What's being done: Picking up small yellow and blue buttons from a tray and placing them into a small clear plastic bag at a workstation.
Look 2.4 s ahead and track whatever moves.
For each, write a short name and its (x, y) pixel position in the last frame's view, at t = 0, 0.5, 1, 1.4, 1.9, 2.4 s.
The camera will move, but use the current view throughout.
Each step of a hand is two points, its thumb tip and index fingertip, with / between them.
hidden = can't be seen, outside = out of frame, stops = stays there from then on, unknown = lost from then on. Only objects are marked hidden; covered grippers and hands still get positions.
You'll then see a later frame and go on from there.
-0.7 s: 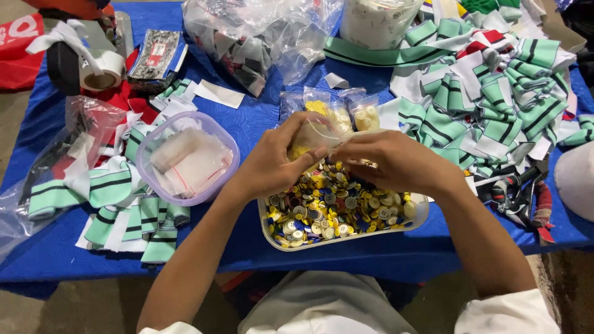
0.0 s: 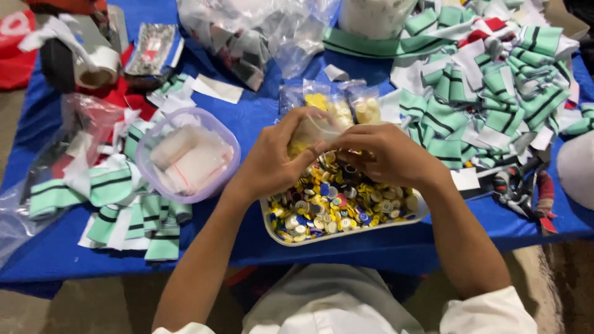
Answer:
small clear plastic zip bag: (313, 135) (317, 140) (315, 140) (318, 141) (321, 141) (327, 154)
left hand: (329, 145)/(329, 113) (332, 153)/(331, 122) (334, 154)/(329, 125) (334, 154)/(330, 124) (335, 157)/(332, 129) (334, 170)/(339, 144)
right hand: (345, 157)/(333, 154) (342, 178)/(335, 174) (346, 179)/(335, 171) (346, 169)/(334, 168) (353, 147)/(343, 137) (357, 148)/(342, 138)

